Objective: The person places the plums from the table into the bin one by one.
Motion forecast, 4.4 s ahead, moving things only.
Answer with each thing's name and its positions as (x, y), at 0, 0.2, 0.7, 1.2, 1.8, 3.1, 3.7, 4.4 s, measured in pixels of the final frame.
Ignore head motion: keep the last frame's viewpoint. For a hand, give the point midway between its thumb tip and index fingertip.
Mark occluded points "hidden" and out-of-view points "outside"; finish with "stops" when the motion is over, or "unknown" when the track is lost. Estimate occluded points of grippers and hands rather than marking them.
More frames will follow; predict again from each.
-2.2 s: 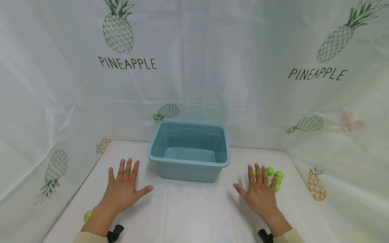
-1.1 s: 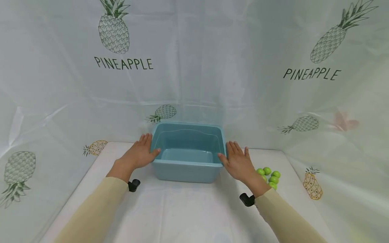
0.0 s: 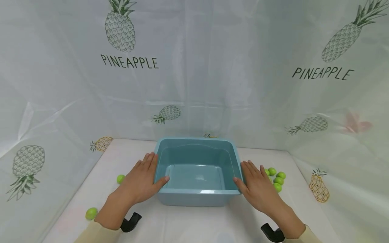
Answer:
blue plastic bin: (198, 172) (196, 178) (195, 185) (198, 180) stops
green plum: (257, 173) (257, 173) (257, 173) (257, 173) (257, 173) (253, 171) (257, 156) (216, 154)
left hand: (161, 168) (158, 175) (156, 183) (154, 168) unknown
right hand: (241, 172) (241, 178) (240, 178) (240, 179) (264, 171) (260, 174) (265, 160) (220, 158)

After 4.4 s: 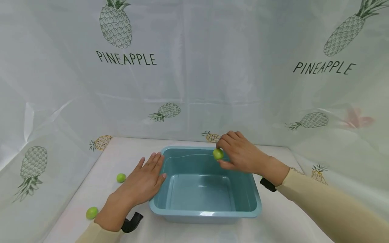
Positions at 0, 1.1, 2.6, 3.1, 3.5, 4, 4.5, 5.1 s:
green plum: (218, 154) (188, 176) (183, 196) stops
right hand: (220, 156) (189, 179) (188, 180) (211, 154) (250, 150) (268, 172) (271, 177) (272, 178)

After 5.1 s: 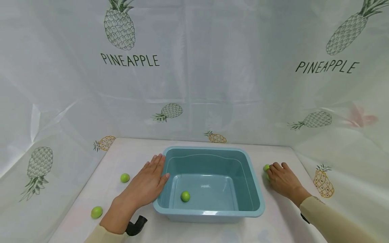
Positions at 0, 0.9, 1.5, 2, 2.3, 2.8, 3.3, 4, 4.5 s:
green plum: (267, 176) (260, 168) (258, 161) (256, 151) (247, 148) (226, 162) (216, 178) (215, 187) (213, 187)
right hand: (275, 178) (267, 170) (264, 163) (262, 153) (252, 150) (230, 165) (217, 182) (217, 191) (216, 191)

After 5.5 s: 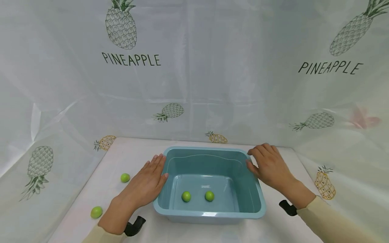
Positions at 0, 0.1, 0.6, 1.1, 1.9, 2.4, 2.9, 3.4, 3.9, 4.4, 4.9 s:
green plum: (282, 184) (282, 184) (282, 184) (282, 184) (281, 184) (280, 184) (272, 174) (267, 162) (259, 153) (236, 151) (208, 160)
right hand: (251, 160) (262, 158) (284, 178) (286, 187) (286, 185) (287, 185) (278, 176) (273, 165) (265, 155) (240, 152) (211, 161)

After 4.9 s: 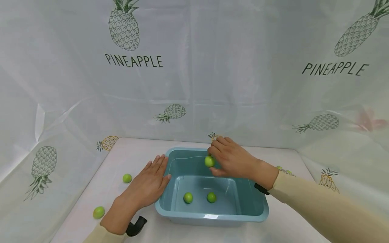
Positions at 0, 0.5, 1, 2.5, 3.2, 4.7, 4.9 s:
green plum: (210, 161) (202, 169) (199, 175) (205, 192) stops
right hand: (213, 163) (204, 172) (201, 179) (245, 142) (276, 162) (279, 173) (280, 173)

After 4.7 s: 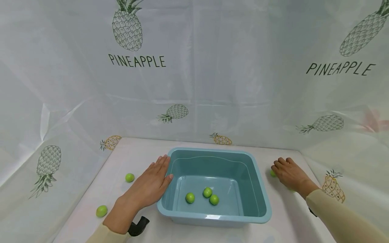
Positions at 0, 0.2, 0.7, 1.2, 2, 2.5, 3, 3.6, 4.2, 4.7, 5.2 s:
green plum: (274, 173) (274, 173) (272, 173) (269, 167) (265, 155) (253, 151) (233, 167) (225, 172) (223, 173) (223, 196) (223, 196)
right hand: (282, 174) (283, 174) (279, 174) (276, 170) (272, 158) (260, 154) (237, 169) (228, 176) (227, 176) (229, 172) (247, 162)

